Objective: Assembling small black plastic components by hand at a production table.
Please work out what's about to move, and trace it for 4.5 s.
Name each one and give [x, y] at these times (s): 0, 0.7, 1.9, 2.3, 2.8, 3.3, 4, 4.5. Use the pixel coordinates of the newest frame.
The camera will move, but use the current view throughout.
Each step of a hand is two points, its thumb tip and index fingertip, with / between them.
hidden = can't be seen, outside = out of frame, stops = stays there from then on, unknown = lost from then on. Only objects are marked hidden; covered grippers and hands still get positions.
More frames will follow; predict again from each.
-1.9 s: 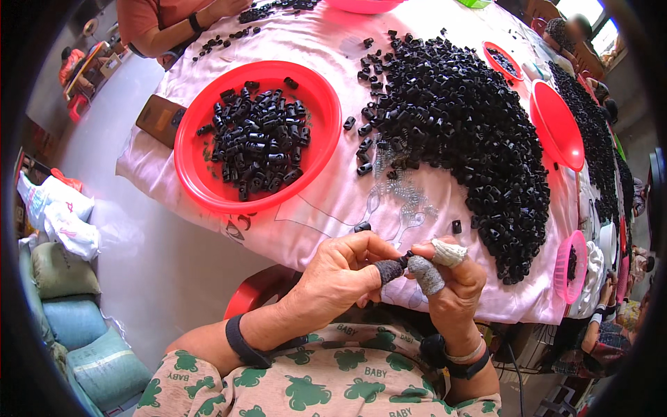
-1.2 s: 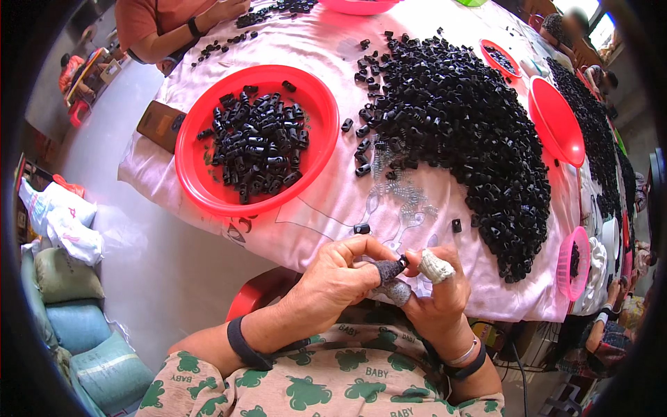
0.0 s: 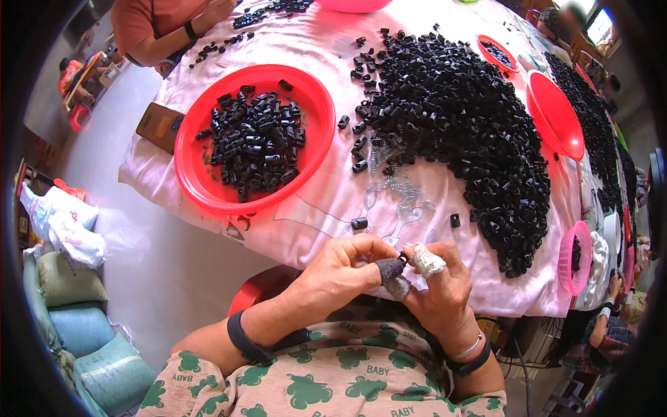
black plastic cord lock: [402, 260] [400, 265] [408, 266] [407, 278] [403, 273] [400, 269] [410, 277] [411, 281]
left hand: [387, 271]/[397, 265] [382, 277]/[393, 273] [393, 269]/[399, 272] [392, 275]/[409, 275] [397, 278]/[400, 268] [382, 279]/[395, 270] [400, 287]/[412, 262] [410, 300]/[422, 255]
right hand: [394, 274]/[405, 246] [397, 279]/[408, 258] [393, 282]/[412, 252] [383, 294]/[409, 265] [393, 286]/[406, 261] [393, 284]/[406, 253] [393, 293]/[413, 263] [396, 291]/[414, 262]

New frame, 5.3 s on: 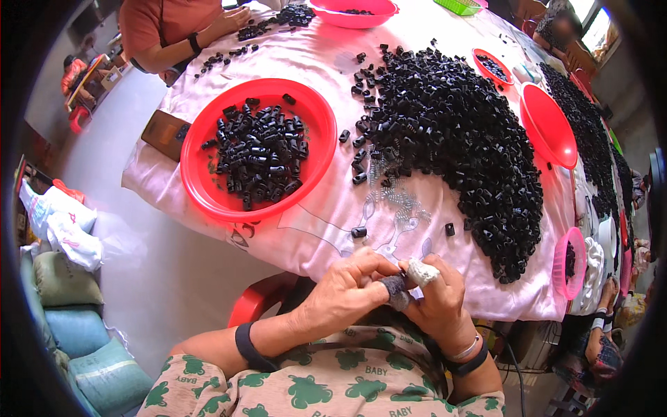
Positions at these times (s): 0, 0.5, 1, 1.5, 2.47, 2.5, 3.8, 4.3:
black plastic cord lock: [404, 279] [310, 197] hidden hidden hidden hidden hidden hidden
black plastic barrel housing: [449, 229] [449, 228] [449, 229] [440, 251] hidden hidden [360, 227] [355, 222]
left hand: [392, 282]/[402, 273] [296, 192]/[317, 203] [345, 220]/[353, 226] [399, 264]/[402, 257] [384, 259]/[388, 258] [385, 262]/[388, 259] [357, 227]/[363, 222] [352, 227]/[357, 219]
right hand: [393, 287]/[405, 262] [456, 234]/[463, 221] [459, 242]/[456, 223] [431, 263]/[461, 224] [401, 288]/[405, 262] [399, 288]/[404, 263] [442, 201]/[445, 175] [441, 215]/[441, 192]

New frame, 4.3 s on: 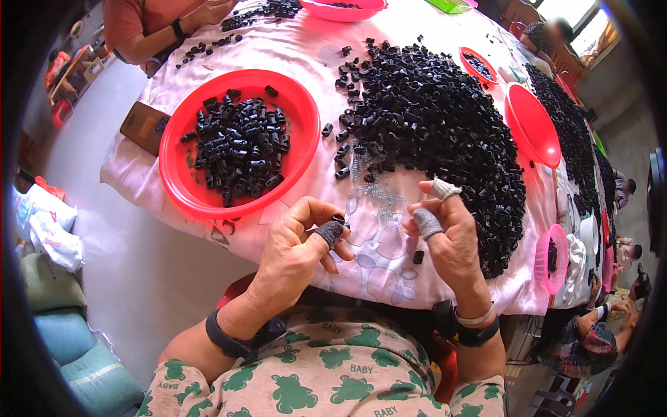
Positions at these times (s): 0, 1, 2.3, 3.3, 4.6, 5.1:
black plastic barrel housing: [339, 219] [346, 222] [376, 266] [358, 245] stops
left hand: [335, 224]/[340, 215] [340, 226]/[345, 215] [371, 270]/[380, 258] [355, 247]/[357, 242] stops
right hand: [425, 211]/[424, 188] [383, 261]/[383, 245] [389, 281]/[383, 258] [451, 205]/[442, 188] [480, 205]/[468, 189] [484, 221]/[472, 201]

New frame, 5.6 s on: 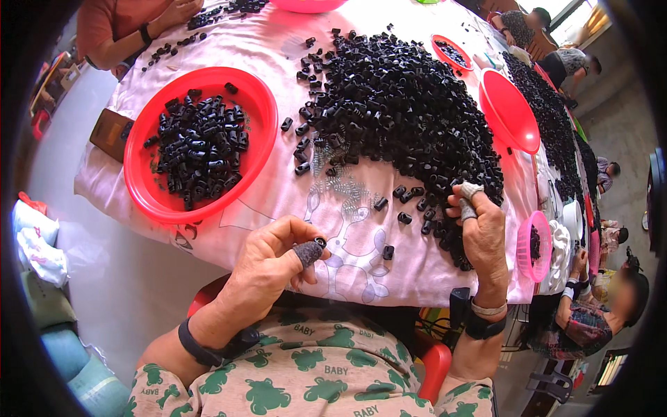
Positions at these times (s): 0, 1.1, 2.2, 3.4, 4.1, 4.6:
right hand: [465, 206]/[453, 188] [442, 198]/[422, 177] [430, 208]/[411, 185] [457, 219]/[444, 198] [460, 215]/[444, 192] [463, 217]/[448, 201]

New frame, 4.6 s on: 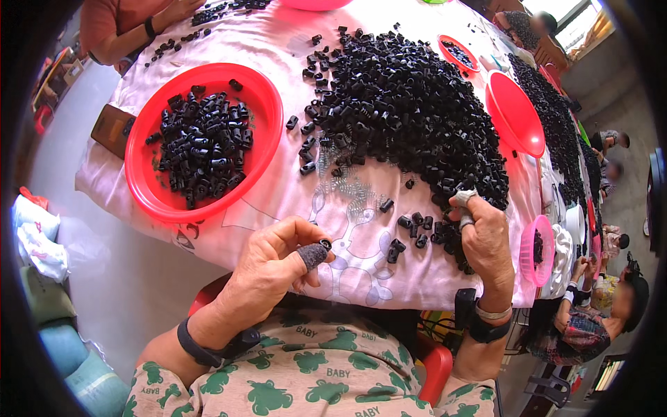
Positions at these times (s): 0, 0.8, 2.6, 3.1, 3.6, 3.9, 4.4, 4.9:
black plastic barrel housing: [325, 246] [324, 245] [347, 264] [364, 277] [364, 278] [365, 281] [366, 281] [360, 273]
black plastic plunger insert: hidden hidden [410, 246] [379, 257] [374, 268] [381, 271] [374, 272] [365, 269]
left hand: [322, 247]/[325, 241] [321, 246]/[324, 241] [345, 269]/[348, 260] [361, 281]/[366, 270] [358, 284]/[364, 274] [358, 285]/[365, 276] [360, 287]/[367, 276] [355, 281]/[360, 272]
right hand: [468, 220]/[454, 204] [462, 218]/[448, 198] [407, 255]/[412, 235] [377, 276]/[382, 252] [379, 281]/[380, 262] [386, 279]/[387, 258] [379, 284]/[384, 263] [359, 296]/[371, 266]

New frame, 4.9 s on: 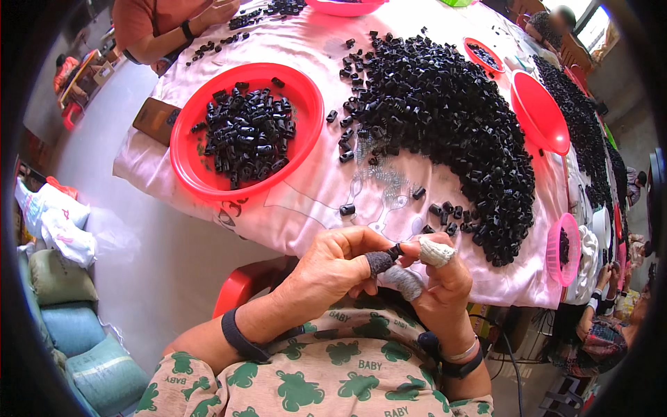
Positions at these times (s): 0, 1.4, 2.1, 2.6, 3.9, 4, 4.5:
left hand: [389, 259]/[393, 253] [388, 256]/[395, 251] [381, 265]/[394, 258] [392, 263]/[399, 255] [378, 267]/[386, 258] [375, 270]/[387, 260] [374, 273]/[391, 257]

